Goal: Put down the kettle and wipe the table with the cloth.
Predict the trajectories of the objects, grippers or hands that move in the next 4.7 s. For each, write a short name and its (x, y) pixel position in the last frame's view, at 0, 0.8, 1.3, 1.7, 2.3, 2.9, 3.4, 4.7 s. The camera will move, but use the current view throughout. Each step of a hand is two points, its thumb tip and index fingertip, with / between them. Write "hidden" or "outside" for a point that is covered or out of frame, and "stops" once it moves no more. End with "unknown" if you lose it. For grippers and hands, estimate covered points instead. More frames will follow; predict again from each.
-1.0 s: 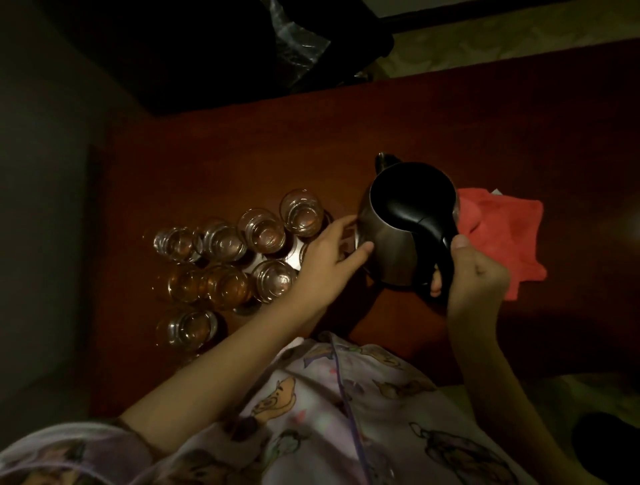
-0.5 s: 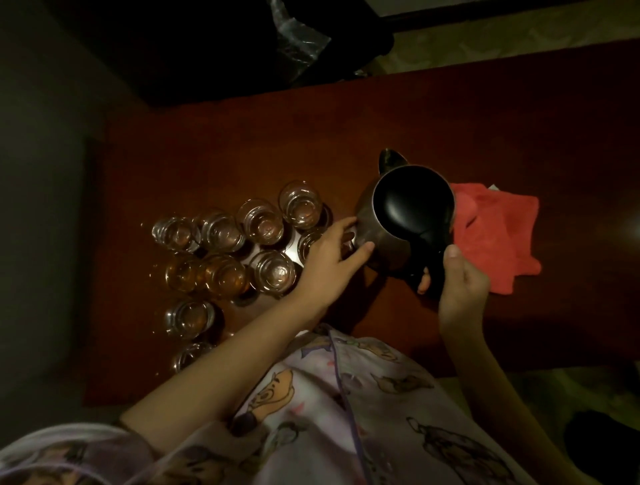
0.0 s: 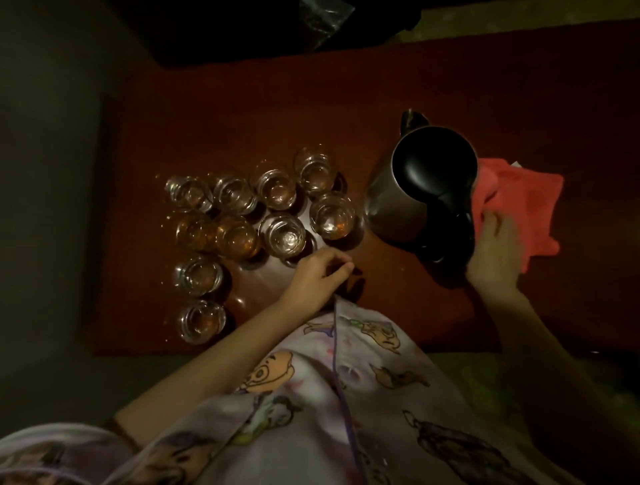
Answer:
red cloth: (520, 208) (455, 320) (437, 326) (382, 306) (355, 298) (297, 308) (284, 312) (293, 330)
left hand: (350, 263)/(352, 260) (270, 330)/(275, 320) (268, 340)/(276, 325) (264, 336)/(273, 328) (263, 329)/(273, 327) (255, 350)/(260, 351) (240, 356)/(248, 359) (204, 363)/(214, 361)
right hand: (477, 244)/(495, 212) (420, 352)/(440, 334) (394, 355)/(414, 298) (330, 301)/(336, 262) (308, 304)/(301, 265) (249, 307)/(242, 266) (238, 322)/(223, 284) (254, 325)/(236, 289)

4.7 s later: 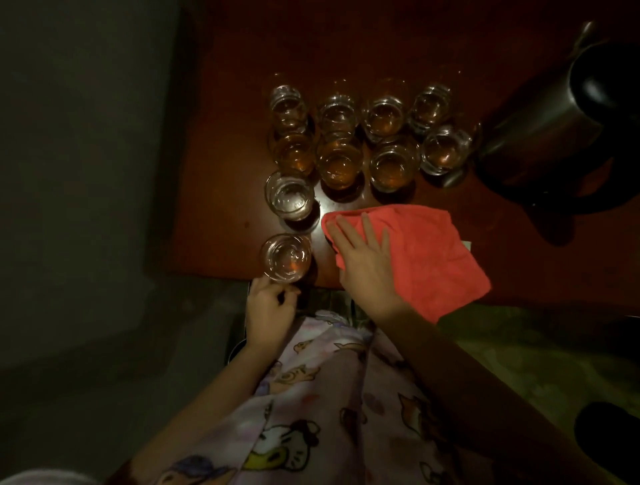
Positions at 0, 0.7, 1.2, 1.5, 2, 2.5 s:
red cloth: (410, 258) (407, 257) (426, 256) (461, 264) (537, 275) (617, 268)
left hand: (287, 291)/(297, 291) (285, 274)/(292, 274) (325, 276)/(341, 277) (363, 275)/(376, 273) (465, 268)/(469, 262) (572, 242)/(560, 223)
right hand: (343, 259)/(330, 218) (344, 282)/(329, 242) (358, 263)/(362, 228) (393, 273)/(394, 242) (467, 290)/(471, 247) (559, 239)/(582, 197)

